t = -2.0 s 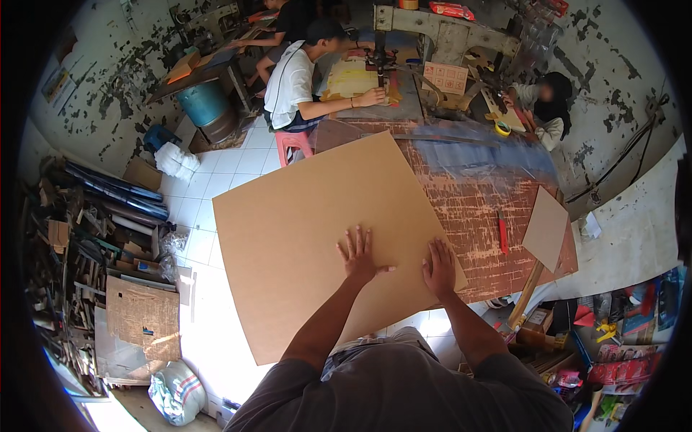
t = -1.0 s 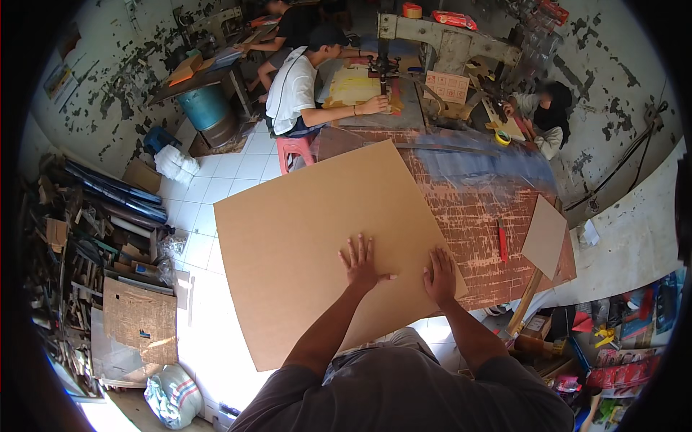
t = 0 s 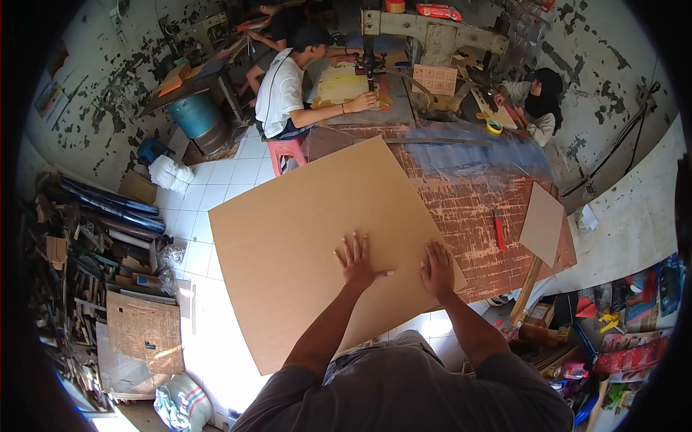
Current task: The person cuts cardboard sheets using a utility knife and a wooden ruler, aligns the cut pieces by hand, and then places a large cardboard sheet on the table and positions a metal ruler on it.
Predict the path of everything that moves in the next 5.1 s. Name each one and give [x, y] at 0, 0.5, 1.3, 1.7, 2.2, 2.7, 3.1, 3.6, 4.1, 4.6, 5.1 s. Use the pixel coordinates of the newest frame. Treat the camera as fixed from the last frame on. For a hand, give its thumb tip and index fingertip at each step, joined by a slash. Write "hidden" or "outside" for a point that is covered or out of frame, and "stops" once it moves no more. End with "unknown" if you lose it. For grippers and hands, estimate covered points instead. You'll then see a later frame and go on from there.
long metal ruler: [431, 140] [431, 140] [431, 140] [431, 140] [431, 140] [431, 140] [431, 140] [428, 142] [426, 147] [475, 171] [432, 243]

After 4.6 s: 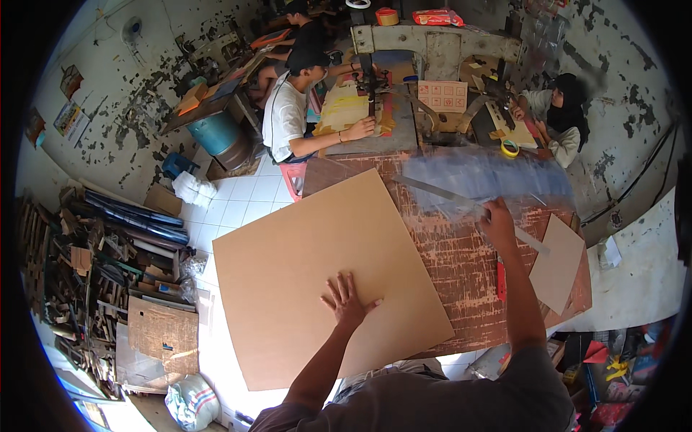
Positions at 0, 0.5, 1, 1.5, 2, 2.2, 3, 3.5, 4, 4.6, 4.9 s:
long metal ruler: [476, 208] [419, 288] [422, 302] [413, 293] [402, 282] [402, 281] [409, 279] [413, 279] [413, 271] [414, 272] [412, 279]
right hand: [484, 219]/[486, 208] [448, 335]/[456, 324] [440, 349]/[451, 341] [433, 342]/[442, 330] [422, 327]/[433, 316] [423, 326]/[434, 316] [434, 321]/[444, 313] [441, 318]/[452, 312] [444, 311]/[452, 310] [444, 310]/[454, 303] [439, 319]/[445, 312]

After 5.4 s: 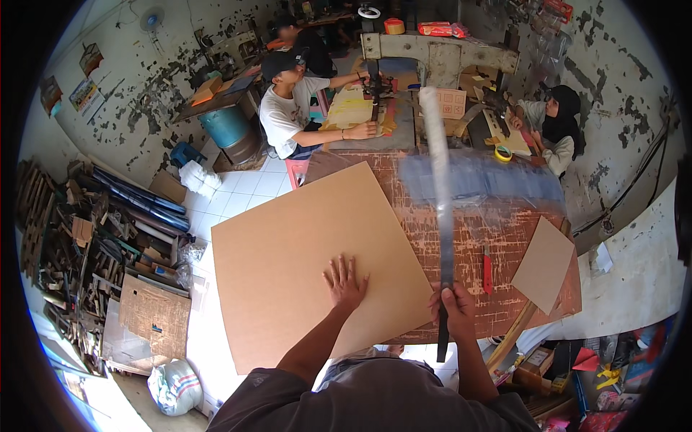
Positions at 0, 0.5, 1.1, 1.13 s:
long metal ruler: [444, 216] [505, 268] [465, 297] [463, 301]
right hand: [445, 291]/[435, 287] [492, 274]/[491, 267] [481, 301]/[477, 290] [477, 304]/[474, 293]

